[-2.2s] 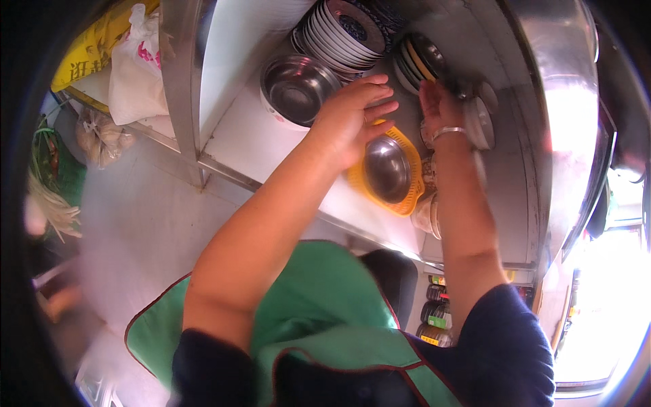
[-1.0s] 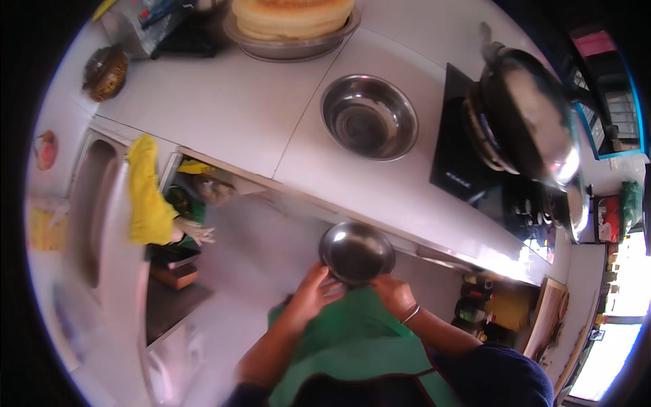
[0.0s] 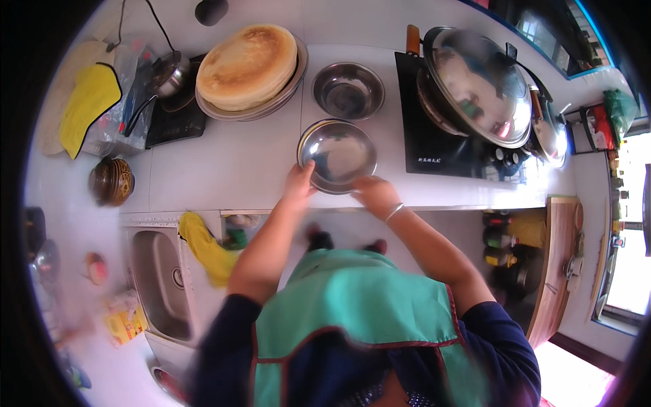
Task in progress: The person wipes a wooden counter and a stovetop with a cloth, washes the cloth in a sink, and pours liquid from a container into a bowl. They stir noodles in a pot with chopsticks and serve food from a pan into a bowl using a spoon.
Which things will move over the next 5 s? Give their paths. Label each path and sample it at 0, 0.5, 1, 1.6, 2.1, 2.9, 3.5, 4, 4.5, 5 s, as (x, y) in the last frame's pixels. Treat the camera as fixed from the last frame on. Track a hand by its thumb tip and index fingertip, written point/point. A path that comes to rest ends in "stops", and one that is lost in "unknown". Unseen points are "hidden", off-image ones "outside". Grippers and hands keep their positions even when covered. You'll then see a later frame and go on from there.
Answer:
shallow steel bowl: (337, 156) (363, 161) stops
large steel basin of minced meat: hidden hidden hidden (511, 210) (476, 198) (485, 231) (386, 281) (216, 240) (204, 188) (195, 192)
glass lid with teal knob: hidden hidden hidden (512, 209) (477, 196) (486, 229) (386, 281) (208, 239) (198, 185) (177, 190)
left hand: (312, 160)/(311, 163) (261, 161)/(267, 165) (377, 179)/(375, 161) (487, 227)/(488, 227) (452, 186)/(449, 187) (456, 229)/(456, 227) (332, 302)/(327, 293) (183, 272)/(181, 262) (175, 214)/(171, 211) (195, 185)/(188, 179)
right hand: (358, 191)/(360, 189) (371, 201)/(372, 195) (421, 219)/(421, 208) (496, 234)/(494, 230) (486, 200)/(485, 197) (498, 240)/(499, 234) (425, 257)/(423, 244) (260, 206)/(255, 193) (252, 168)/(252, 156) (238, 221)/(224, 210)

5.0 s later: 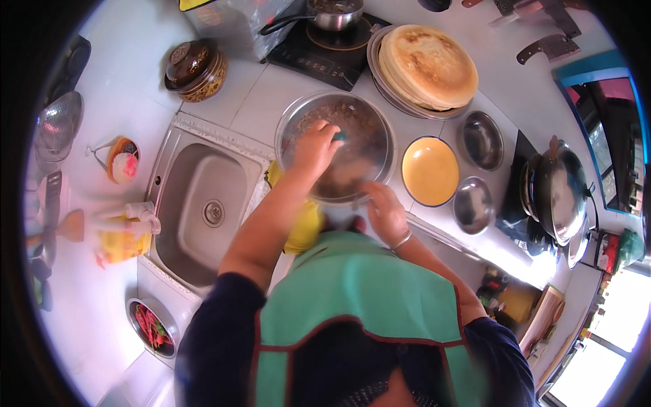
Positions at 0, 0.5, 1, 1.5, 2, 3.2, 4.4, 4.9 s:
yellow enamel bowl: (430, 171) (430, 171) (430, 171) (430, 171) (430, 171) (430, 171) (437, 184) (333, 171)
glass lid with teal knob: (337, 138) (232, 119) (247, 125) stops
metal spoon: hidden hidden hidden (352, 178) (342, 184) (344, 187) (388, 138) (347, 170)
left hand: (342, 142)/(338, 131) (230, 110)/(221, 110) (245, 118)/(237, 117) (282, 151)/(281, 145) (282, 151)/(279, 145) (285, 153)/(281, 147) (413, 195)/(410, 181) (315, 201)/(317, 184)
right hand: (372, 203)/(367, 186) (367, 204)/(361, 191) (363, 184)/(368, 182) (368, 185)/(368, 182) (357, 189)/(354, 187) (370, 188)/(359, 188) (434, 151)/(418, 148) (381, 195)/(376, 186)

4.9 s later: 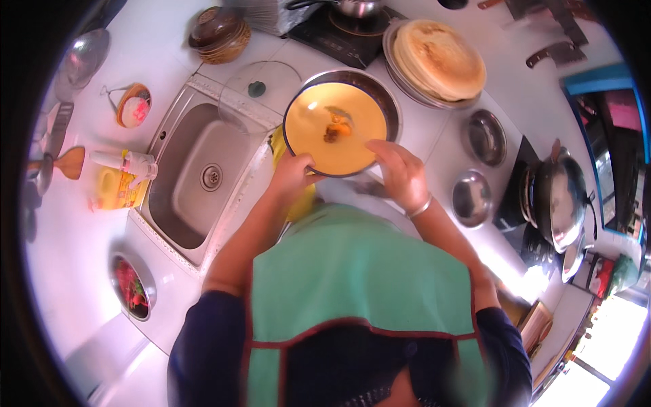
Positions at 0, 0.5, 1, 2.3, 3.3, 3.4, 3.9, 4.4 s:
shallow steel bowl: (472, 198) (472, 198) (472, 198) (472, 198) (472, 198) (472, 198) (442, 222) (319, 190)
yellow enamel bowl: (335, 128) (305, 130) (272, 135) (320, 120) (432, 149) stops
metal spoon: (348, 123) (317, 124) (350, 112) (343, 113) (454, 147) (458, 148) (457, 151) (367, 139)
left hand: (313, 159)/(318, 145) (287, 161)/(290, 145) (259, 169)/(261, 155) (299, 150)/(301, 134) (410, 165)/(408, 160) (417, 171)/(412, 170) (426, 224)/(427, 221) (293, 214)/(297, 196)
right hand: (379, 152)/(374, 141) (350, 154)/(346, 145) (385, 126)/(373, 124) (369, 145)/(365, 135) (475, 178)/(468, 170) (480, 179)/(472, 171) (487, 178)/(476, 170) (382, 143)/(379, 136)

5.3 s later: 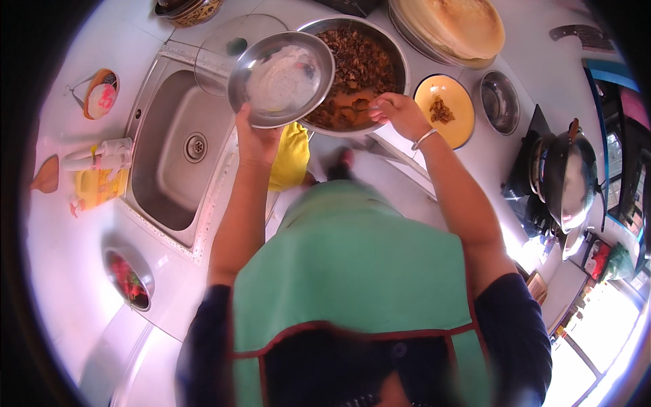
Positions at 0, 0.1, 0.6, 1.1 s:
shallow steel bowl: (282, 79) (288, 80) (252, 65) (332, 75)
metal spoon: (358, 107) (353, 113) (351, 93) (356, 75)
left hand: (247, 103)/(262, 89) (249, 102)/(263, 90) (216, 91)/(231, 77) (286, 87)/(307, 79)
right hand: (381, 103)/(372, 107) (370, 104)/(361, 108) (397, 91)/(382, 92) (394, 107)/(388, 95)

